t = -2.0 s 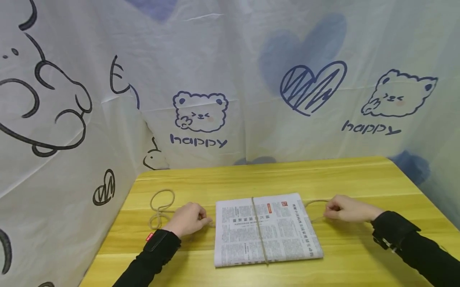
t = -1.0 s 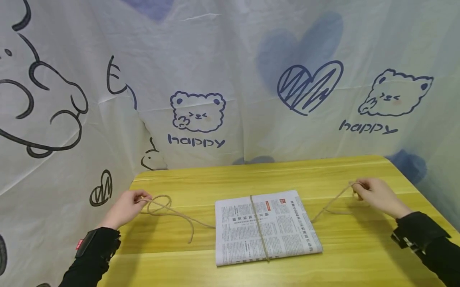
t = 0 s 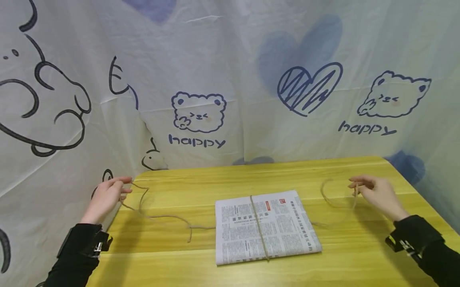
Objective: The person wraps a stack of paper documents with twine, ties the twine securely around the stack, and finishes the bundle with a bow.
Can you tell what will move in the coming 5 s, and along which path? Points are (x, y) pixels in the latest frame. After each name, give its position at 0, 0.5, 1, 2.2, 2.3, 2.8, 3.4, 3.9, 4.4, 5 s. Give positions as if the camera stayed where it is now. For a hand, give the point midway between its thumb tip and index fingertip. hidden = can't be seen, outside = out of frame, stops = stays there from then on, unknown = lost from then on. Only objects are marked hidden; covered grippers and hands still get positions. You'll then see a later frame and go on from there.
length of brown twine: (258, 224) (258, 224) (259, 224) (257, 224) (258, 224) (257, 224) (255, 219) (255, 217) stops
left hand: (132, 178) (146, 165) (144, 164) (177, 154) (188, 153) (231, 154) (228, 177) (241, 198) (241, 180) (248, 191)
right hand: (346, 179) (336, 174) (299, 160) (253, 172) (251, 170) (240, 187) (267, 196) (273, 204) (272, 198) (279, 190)

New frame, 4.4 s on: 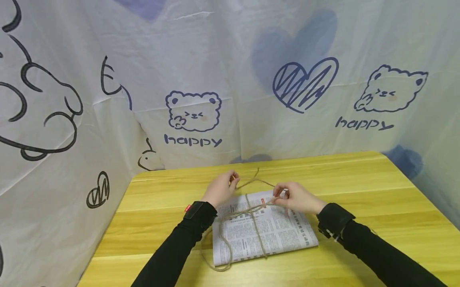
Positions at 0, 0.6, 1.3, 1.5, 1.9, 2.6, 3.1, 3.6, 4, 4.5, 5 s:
left hand: (238, 179) (245, 190) (240, 211) (236, 214) (206, 204) (191, 214) (229, 246) (229, 250) (218, 228) (218, 225) (215, 198)
right hand: (270, 196) (276, 188) (276, 191) (280, 189) (303, 174) (331, 174) (291, 195) (292, 210) (298, 195) (298, 213) (294, 190)

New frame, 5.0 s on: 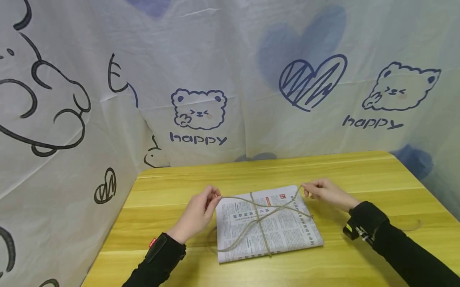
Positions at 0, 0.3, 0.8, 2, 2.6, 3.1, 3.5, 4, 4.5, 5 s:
left hand: (220, 196) (214, 199) (201, 214) (178, 187) (212, 197) (225, 203) (235, 208) (245, 210) (246, 209) (237, 210)
right hand: (300, 189) (308, 176) (325, 187) (294, 198) (293, 197) (280, 226) (280, 219) (282, 216) (280, 214) (262, 234)

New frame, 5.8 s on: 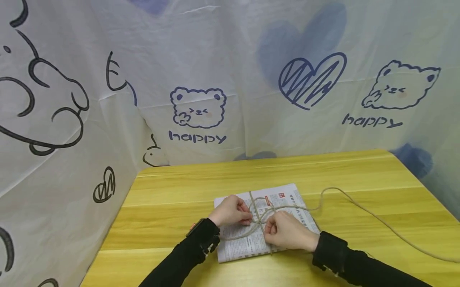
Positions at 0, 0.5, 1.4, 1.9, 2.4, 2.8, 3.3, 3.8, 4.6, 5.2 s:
left hand: (247, 212) (244, 211) (228, 230) (227, 229) (234, 222) (270, 215) (256, 194) (233, 184) (228, 193) (207, 192)
right hand: (264, 232) (270, 220) (268, 225) (262, 224) (277, 215) (281, 199) (274, 208) (282, 217) (301, 211) (317, 210)

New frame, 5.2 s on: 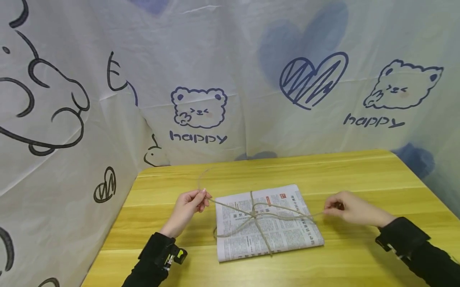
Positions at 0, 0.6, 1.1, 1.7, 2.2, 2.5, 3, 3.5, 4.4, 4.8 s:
left hand: (208, 192) (197, 215) (200, 227) (237, 220) (253, 232) (257, 243) (253, 250) (244, 269) (251, 250) (232, 237)
right hand: (319, 211) (329, 184) (313, 174) (304, 192) (293, 181) (276, 180) (273, 185) (264, 169) (270, 192) (282, 201)

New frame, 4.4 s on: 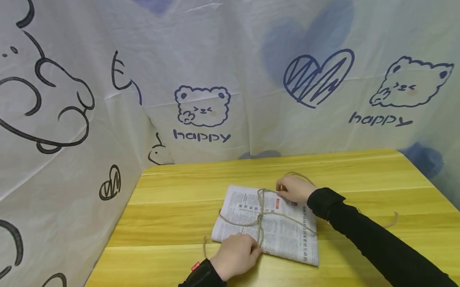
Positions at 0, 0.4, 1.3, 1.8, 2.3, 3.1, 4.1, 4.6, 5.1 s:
left hand: (254, 249) (234, 235) (215, 212) (208, 217) (205, 210) (206, 184) (195, 184) (198, 184) (212, 181)
right hand: (273, 191) (286, 201) (318, 209) (335, 209) (332, 196) (326, 150) (306, 143) (260, 145) (258, 172)

